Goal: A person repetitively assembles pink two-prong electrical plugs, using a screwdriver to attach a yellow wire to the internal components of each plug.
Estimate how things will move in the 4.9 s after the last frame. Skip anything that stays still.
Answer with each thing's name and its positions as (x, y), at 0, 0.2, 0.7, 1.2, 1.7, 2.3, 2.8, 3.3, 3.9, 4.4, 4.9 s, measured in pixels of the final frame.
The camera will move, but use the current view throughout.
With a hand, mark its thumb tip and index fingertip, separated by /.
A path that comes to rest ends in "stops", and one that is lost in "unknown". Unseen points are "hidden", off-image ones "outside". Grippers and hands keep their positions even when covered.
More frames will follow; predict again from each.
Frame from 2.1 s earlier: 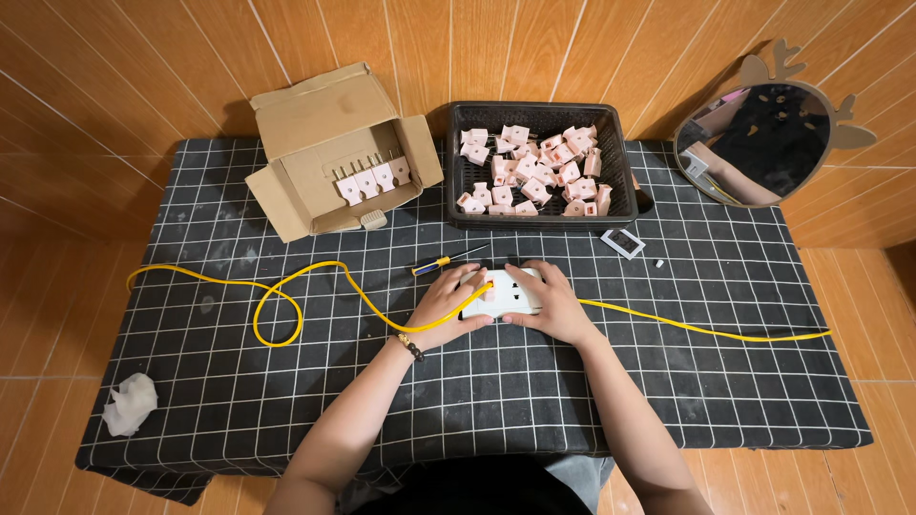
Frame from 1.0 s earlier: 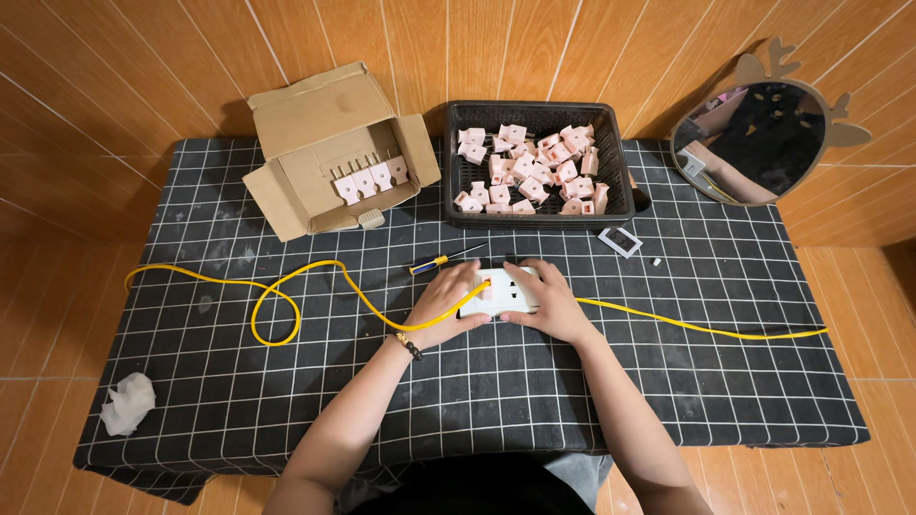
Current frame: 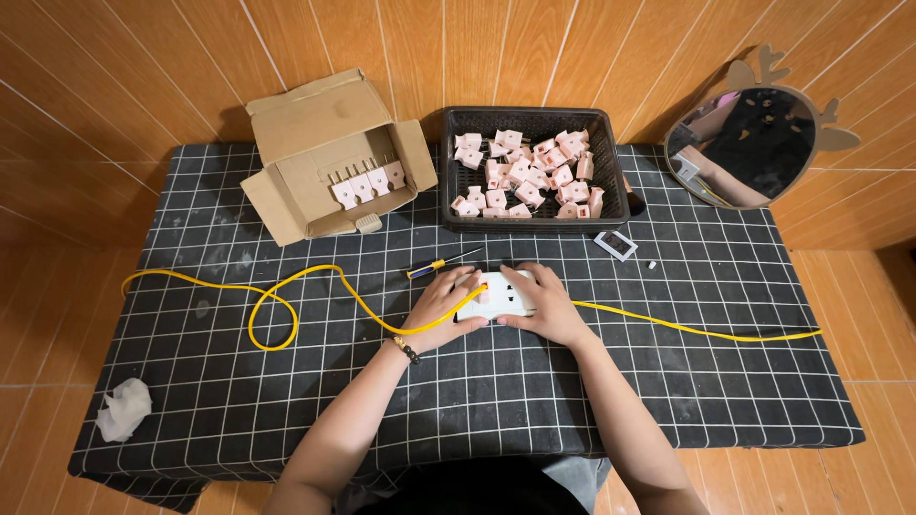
pink plug housing: (482, 292) (482, 292) (482, 292) (482, 292) (482, 292) (481, 291) (500, 288) (512, 286) stops
left hand: (487, 321)/(481, 269) (487, 321)/(477, 259) (487, 322)/(476, 258) (487, 322)/(479, 262) (487, 323)/(483, 273) (491, 310)/(485, 263) (509, 290)/(510, 272) (517, 289)/(517, 277) (519, 293)/(516, 281) (488, 323)/(478, 265) (481, 316)/(477, 260)
right hand: (498, 324)/(503, 267) (498, 323)/(507, 260) (496, 324)/(513, 253) (498, 324)/(510, 253) (499, 323)/(502, 269) (498, 323)/(503, 268) (497, 322)/(509, 256) (497, 322)/(525, 249) (497, 322)/(525, 251) (500, 331)/(519, 255) (497, 327)/(513, 257)

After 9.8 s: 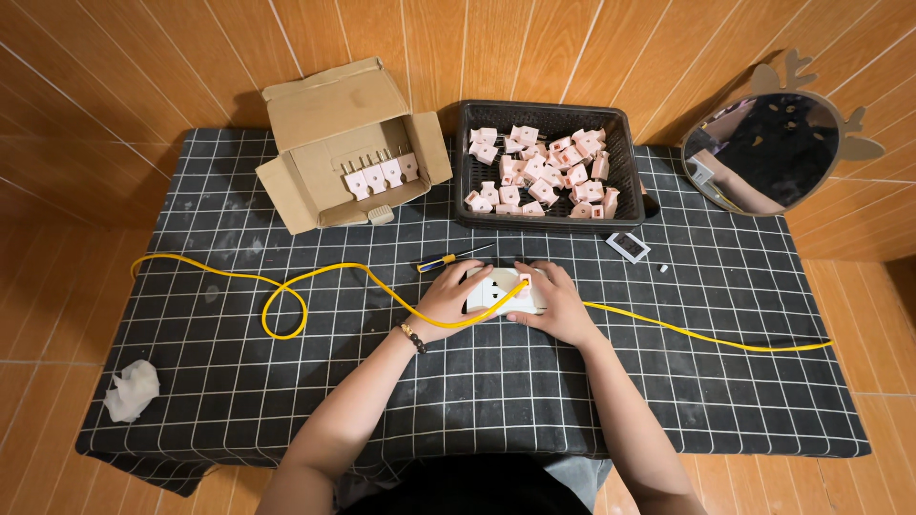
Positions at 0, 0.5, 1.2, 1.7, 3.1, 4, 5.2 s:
left hand: (489, 309)/(494, 266) (494, 313)/(476, 247) (492, 313)/(492, 263) (492, 313)/(492, 264) (492, 311)/(493, 264) (495, 312)/(480, 247) (506, 321)/(514, 274)
right hand: (508, 319)/(516, 265) (507, 320)/(546, 244) (507, 321)/(517, 261) stops

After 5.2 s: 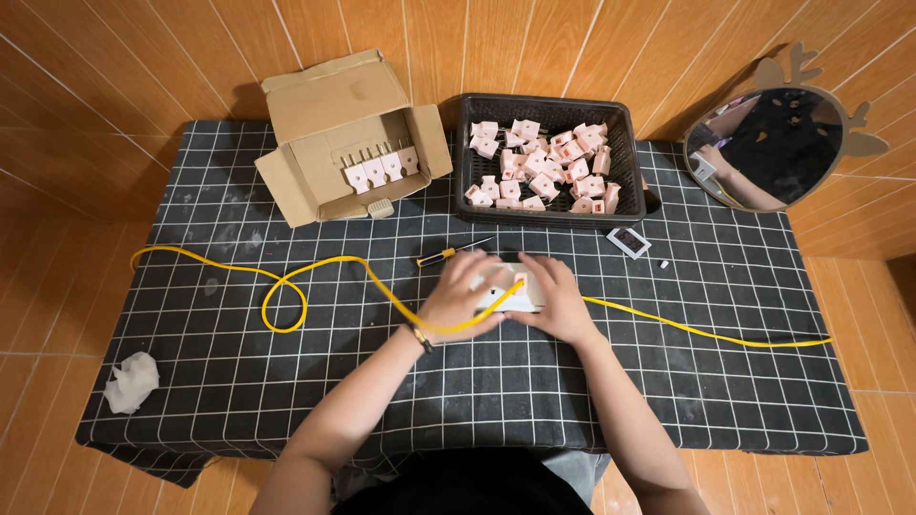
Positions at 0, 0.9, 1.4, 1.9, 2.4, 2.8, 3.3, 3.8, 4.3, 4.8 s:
white power strip: (508, 288) (744, 239) (720, 254) stops
yellow and blue screwdriver: (447, 253) (447, 253) (447, 253) (447, 253) (446, 251) (462, 253) (475, 266) (477, 262) (469, 264) (469, 265)
pink plug housing: (520, 282) (491, 274) (504, 273) (508, 271) (538, 250) (536, 248) (532, 253) stops
yellow wire with prongs: (315, 265) (320, 248) (314, 244) (313, 241) (314, 246) (315, 246) stops
left hand: (505, 314)/(513, 268) (493, 290)/(491, 268) (495, 288)/(498, 269) (493, 283)/(506, 266) (447, 257)/(450, 245) (447, 258)/(462, 247) (474, 273)/(476, 261) (466, 269)/(481, 259) stops
right hand: (508, 319)/(521, 256) (715, 246)/(772, 258) (691, 264)/(765, 269) (519, 247)/(505, 261) (537, 246)/(534, 240) (547, 244)/(536, 233) (546, 254)/(530, 237) (536, 258)/(533, 239) (527, 269)/(534, 245) (528, 263)/(534, 241)

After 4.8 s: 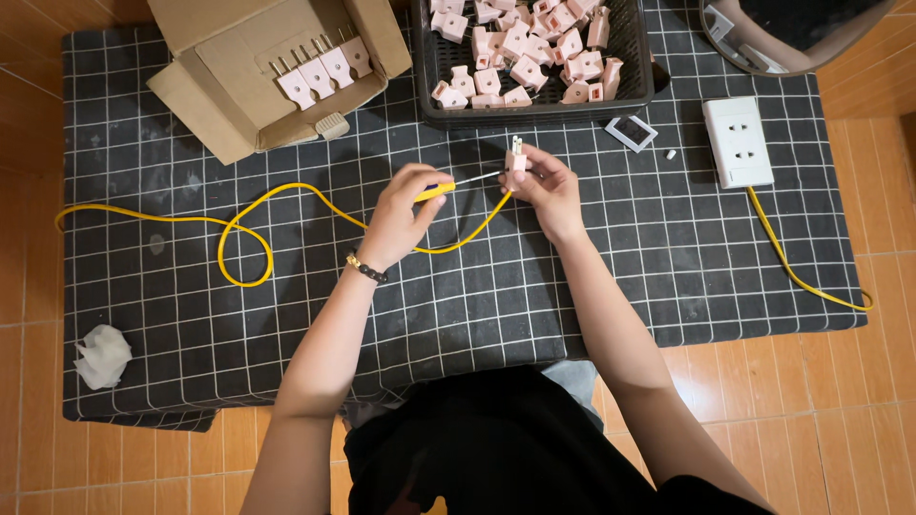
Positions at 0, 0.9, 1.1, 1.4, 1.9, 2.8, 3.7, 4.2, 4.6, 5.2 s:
left hand: (440, 194)/(451, 176) (452, 196)/(451, 182) (446, 195)/(456, 178) (445, 199)/(454, 184) (427, 187)/(439, 177) (420, 178)/(432, 181) (429, 194)/(435, 162) (424, 180)/(432, 184) (420, 175)/(432, 188) (430, 187)/(435, 179)
right hand: (515, 175)/(520, 147) (529, 167)/(514, 142) (522, 172)/(520, 142) (521, 176)/(526, 146) (509, 187)/(516, 155) (502, 188)/(511, 156) stops

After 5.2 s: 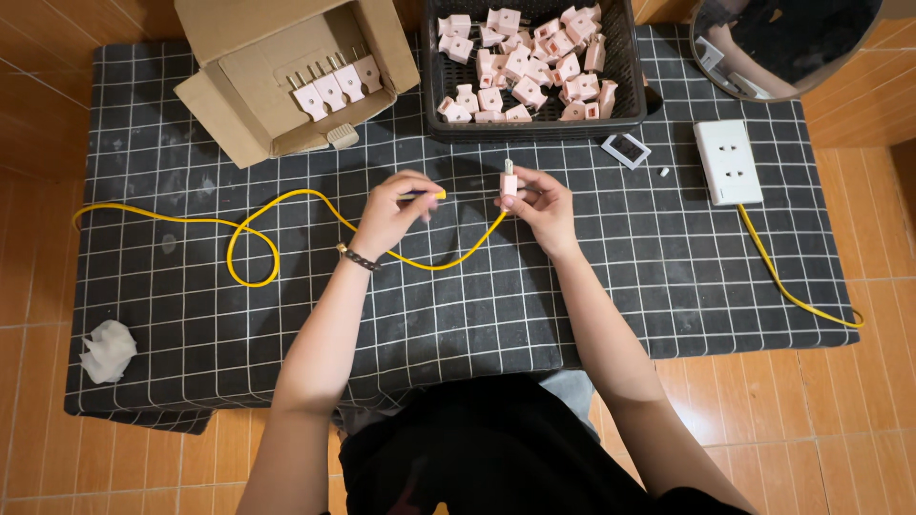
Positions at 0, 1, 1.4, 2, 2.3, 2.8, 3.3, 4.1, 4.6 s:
yellow and blue screwdriver: (439, 195) (442, 195) (445, 195) (438, 191) (446, 197) (473, 245) (464, 240) (469, 248) (474, 256)
pink plug housing: (508, 187) (513, 182) (514, 182) (512, 182) (510, 183) (520, 181) (555, 181) (586, 172) (586, 172)
left hand: (434, 194)/(439, 187) (443, 206)/(446, 179) (445, 204)/(445, 174) (437, 193)/(441, 183) (446, 197)/(448, 190) (476, 249)/(477, 229) (469, 231)/(465, 225) (467, 245)/(470, 230) (471, 256)/(479, 238)
right hand: (502, 201)/(511, 168) (506, 193)/(514, 164) (507, 191)/(516, 162) (504, 191)/(518, 164) (501, 193)/(517, 167) (520, 178)/(518, 165) (542, 186)/(556, 160) (541, 185)/(531, 172) (519, 181)/(518, 173)

